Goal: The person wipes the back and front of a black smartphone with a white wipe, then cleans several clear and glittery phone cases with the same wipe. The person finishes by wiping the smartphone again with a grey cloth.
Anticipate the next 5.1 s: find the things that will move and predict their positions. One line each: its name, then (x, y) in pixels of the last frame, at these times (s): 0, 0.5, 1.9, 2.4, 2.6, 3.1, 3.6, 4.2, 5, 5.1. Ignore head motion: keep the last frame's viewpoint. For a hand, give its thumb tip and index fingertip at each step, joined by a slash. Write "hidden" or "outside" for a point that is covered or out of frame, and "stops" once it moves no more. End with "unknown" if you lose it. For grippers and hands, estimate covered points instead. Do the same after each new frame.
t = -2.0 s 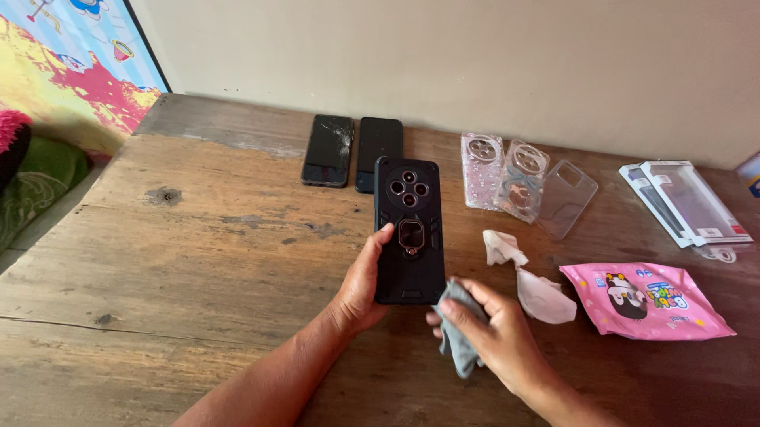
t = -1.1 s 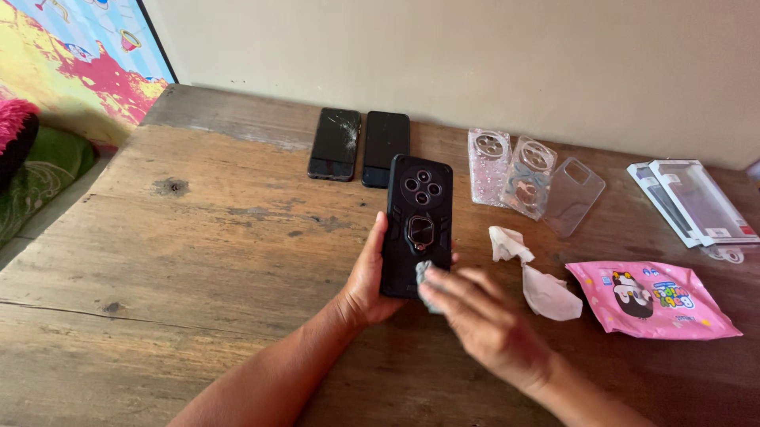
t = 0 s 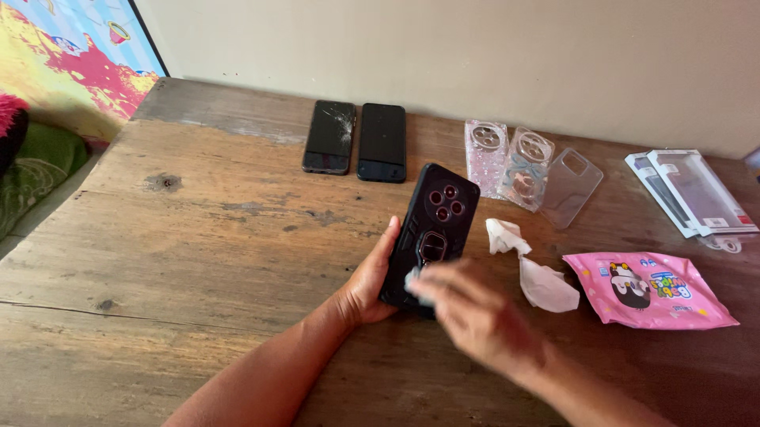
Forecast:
grey cloth: (416, 282) (443, 285) (449, 326) (418, 258) (452, 252) (446, 265) (473, 242) (436, 245) stops
right hand: (437, 299)/(414, 283) (443, 261)/(422, 247) (433, 332)/(429, 296) (429, 282)/(412, 257) (454, 246)/(440, 220) (454, 247)/(438, 230) (493, 217)/(484, 193) (440, 256)/(430, 233) (436, 270)/(427, 245) (425, 277)/(418, 258)

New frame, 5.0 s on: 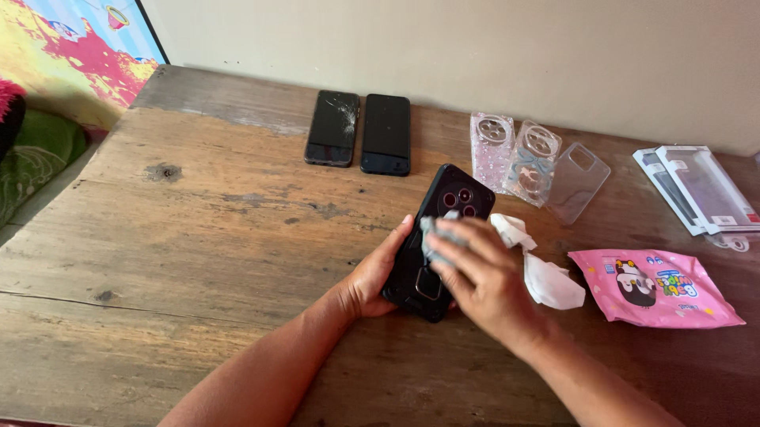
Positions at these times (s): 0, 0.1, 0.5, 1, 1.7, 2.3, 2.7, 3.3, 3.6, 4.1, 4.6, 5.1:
black smartphone in ring-stand case: (437, 242) (438, 243) (438, 242) (438, 243) (442, 244) (443, 246) (443, 245) (427, 231) (422, 229) (429, 234) (435, 240) (429, 227)
grey cloth: (439, 237) (438, 241) (440, 236) (428, 241) (418, 240) (421, 238) (415, 249) (450, 260) (433, 306) (420, 282) (446, 246) (433, 275)
left hand: (405, 216)/(450, 242) (404, 216)/(449, 241) (407, 217)/(449, 244) (408, 213)/(449, 243) (399, 214)/(442, 248) (390, 209)/(447, 247) (389, 207)/(445, 252) (383, 206)/(441, 231) (382, 207)/(447, 230) (394, 212)/(439, 242) (399, 218)/(450, 237) (393, 211)/(442, 230)
right hand: (441, 265)/(433, 240) (430, 272)/(423, 253) (434, 270)/(425, 250) (438, 265)/(421, 252) (429, 258)/(414, 233) (427, 251)/(413, 234) (427, 270)/(410, 249) (455, 277)/(449, 251) (427, 315)/(419, 289) (425, 307)/(414, 280) (445, 263)/(442, 236) (441, 297)/(427, 273)

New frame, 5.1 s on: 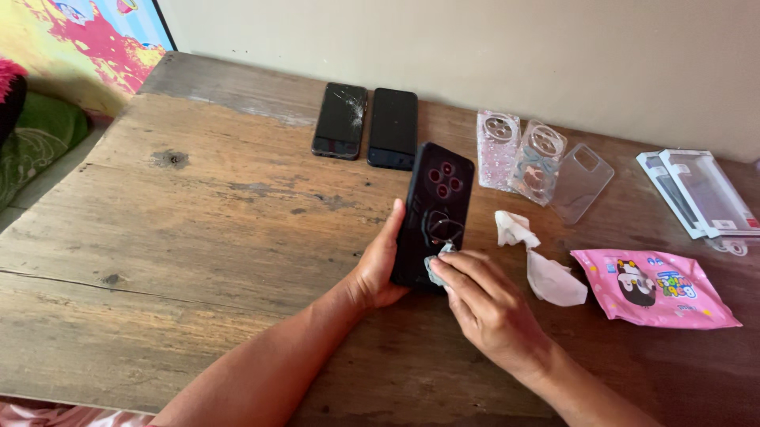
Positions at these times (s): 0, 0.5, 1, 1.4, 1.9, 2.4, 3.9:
black smartphone in ring-stand case: (433, 218) (427, 214) (448, 242) (451, 242) (465, 237) (455, 234) (439, 210)
grey cloth: (437, 266) (443, 260) (434, 193) (445, 200) (506, 160) (522, 182) (417, 268)
left hand: (398, 201)/(447, 222) (388, 200)/(440, 218) (403, 203)/(476, 249) (467, 270)/(458, 263) (447, 277)/(467, 262) (437, 256)/(466, 252) (410, 198)/(460, 228)
right hand: (444, 287)/(432, 263) (446, 281)/(436, 256) (448, 199)/(429, 180) (456, 203)/(436, 194) (501, 165)/(482, 152) (516, 178)/(521, 152) (424, 301)/(407, 284)

